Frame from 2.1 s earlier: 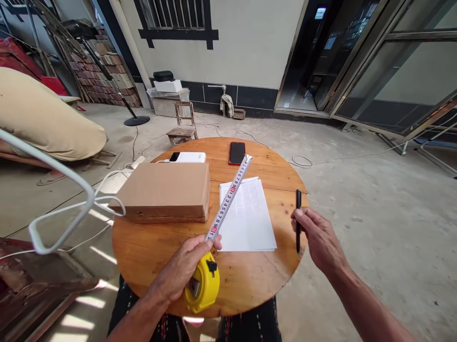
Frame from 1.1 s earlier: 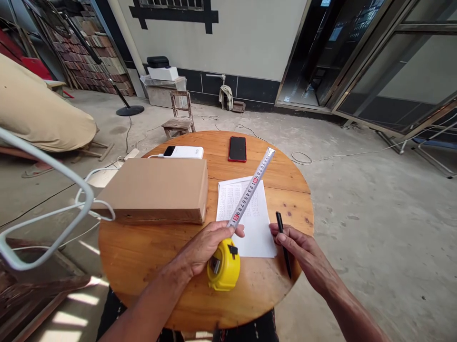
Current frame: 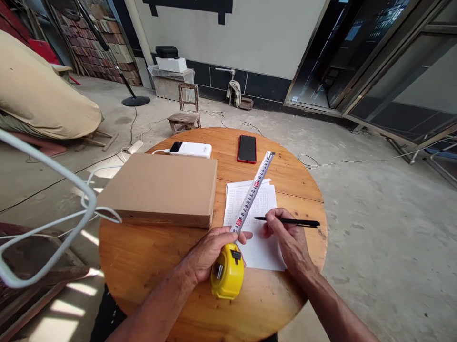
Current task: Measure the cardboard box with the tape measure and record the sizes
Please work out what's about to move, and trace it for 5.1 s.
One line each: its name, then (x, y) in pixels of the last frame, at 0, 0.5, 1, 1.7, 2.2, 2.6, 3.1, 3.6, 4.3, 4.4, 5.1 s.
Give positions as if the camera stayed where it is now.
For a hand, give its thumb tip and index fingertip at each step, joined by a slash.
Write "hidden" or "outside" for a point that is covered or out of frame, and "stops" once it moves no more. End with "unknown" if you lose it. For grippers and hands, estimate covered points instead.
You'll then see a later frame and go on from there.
black pen: (287, 221) (285, 231) (282, 233) (281, 233) (284, 233) stops
right hand: (272, 215)/(268, 220) (266, 224)/(263, 229) (263, 225)/(260, 230) (262, 225)/(259, 229) (263, 226)/(260, 230) (265, 225)/(261, 228) stops

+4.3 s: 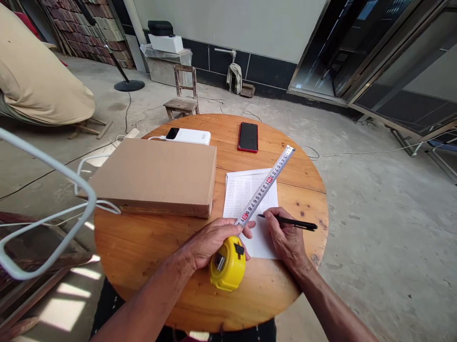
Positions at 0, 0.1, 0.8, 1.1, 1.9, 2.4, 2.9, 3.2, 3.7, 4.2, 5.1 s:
black pen: (288, 221) (288, 221) (287, 220) (287, 220) (290, 221) (297, 221) (291, 218) (290, 219) (294, 219) (294, 214) (261, 213)
right hand: (269, 213)/(265, 219) (268, 213)/(264, 219) (267, 213)/(264, 220) (268, 213)/(265, 220) (269, 213)/(266, 220) (276, 211)/(273, 218) (271, 211)/(268, 218) (271, 211)/(268, 218) (274, 211)/(271, 218) (282, 205)/(280, 195) (263, 214)/(257, 208)

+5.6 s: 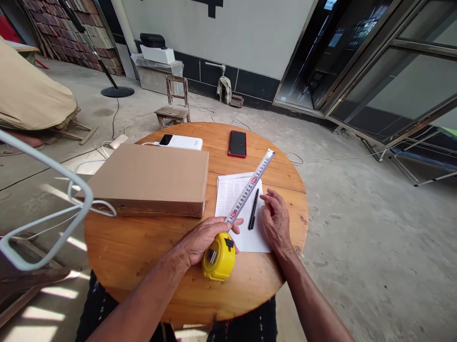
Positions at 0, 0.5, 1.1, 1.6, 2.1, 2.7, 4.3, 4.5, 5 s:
yellow tape measure: (219, 257) (218, 258) (197, 317) outside outside outside hidden (71, 277) (61, 272)
left hand: (235, 224)/(238, 233) (231, 225)/(235, 235) (218, 263)/(227, 278) (179, 302)/(193, 311) (98, 299)/(125, 301) (77, 286)/(109, 269) unknown
right hand: (267, 209)/(260, 199) (266, 209)/(256, 201) (266, 207)/(260, 200) (265, 206)/(262, 199) (266, 202)/(264, 196) (262, 209)/(259, 202) (244, 208)/(240, 199) (235, 213)/(233, 200) (190, 212)/(199, 191)

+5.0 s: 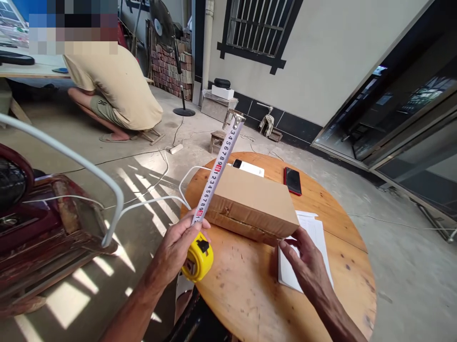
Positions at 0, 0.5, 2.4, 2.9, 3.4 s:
yellow tape measure: (197, 256) (185, 240) hidden (215, 301) (206, 307)
black pen: (305, 250) (305, 250) (313, 238) (293, 237) (287, 241)
brown cardboard box: (250, 203) (251, 205) (251, 218) stops
left hand: (201, 223)/(207, 224) (196, 196)/(203, 204) unknown
right hand: (282, 239)/(282, 221) (299, 222)/(301, 202) (336, 244)/(328, 231) (315, 247)/(306, 244) (306, 242)/(301, 242)

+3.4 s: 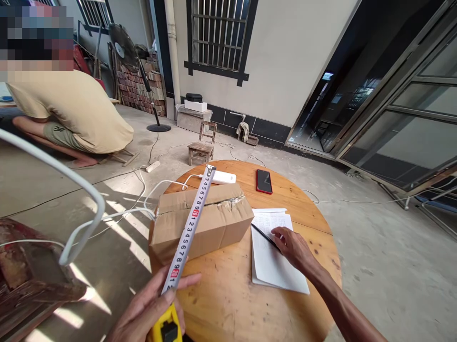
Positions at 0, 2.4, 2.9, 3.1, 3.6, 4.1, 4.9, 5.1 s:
yellow tape measure: (166, 325) hidden hidden hidden (23, 308) (51, 281) outside outside
black pen: (266, 238) hidden hidden hidden hidden hidden hidden (274, 252)
brown cardboard box: (202, 221) (205, 250) (204, 261) (205, 262) (207, 260) (207, 260) (205, 282) (210, 288)
right hand: (275, 236)/(272, 237) (241, 229)/(235, 217) (258, 213)/(237, 224) (253, 221)/(235, 228) (249, 220)/(235, 223) (247, 220)/(235, 222) (243, 273)/(237, 237) (248, 303)/(242, 257)

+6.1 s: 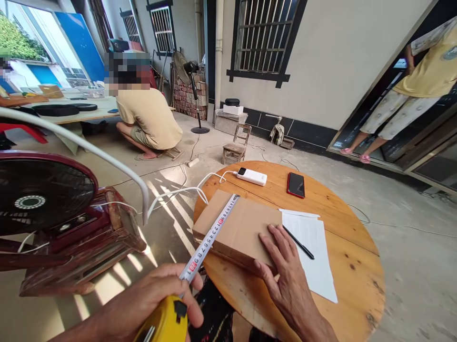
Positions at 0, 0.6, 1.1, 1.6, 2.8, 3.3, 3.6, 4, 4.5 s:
yellow tape measure: (164, 323) (166, 325) hidden hidden (302, 292) (299, 286) stops
black pen: (298, 242) (298, 242) (298, 237) (326, 242) (417, 294) (375, 271) (360, 268) (350, 265) (348, 265)
brown cardboard box: (239, 230) (238, 225) (231, 201) stops
right hand: (260, 260)/(260, 234) (259, 252)/(259, 230) (298, 238)/(290, 231) (332, 258)/(325, 250) (415, 291)/(403, 286) (354, 265)/(346, 265) (332, 259)/(328, 259) (326, 255)/(321, 257) (324, 255)/(320, 257)

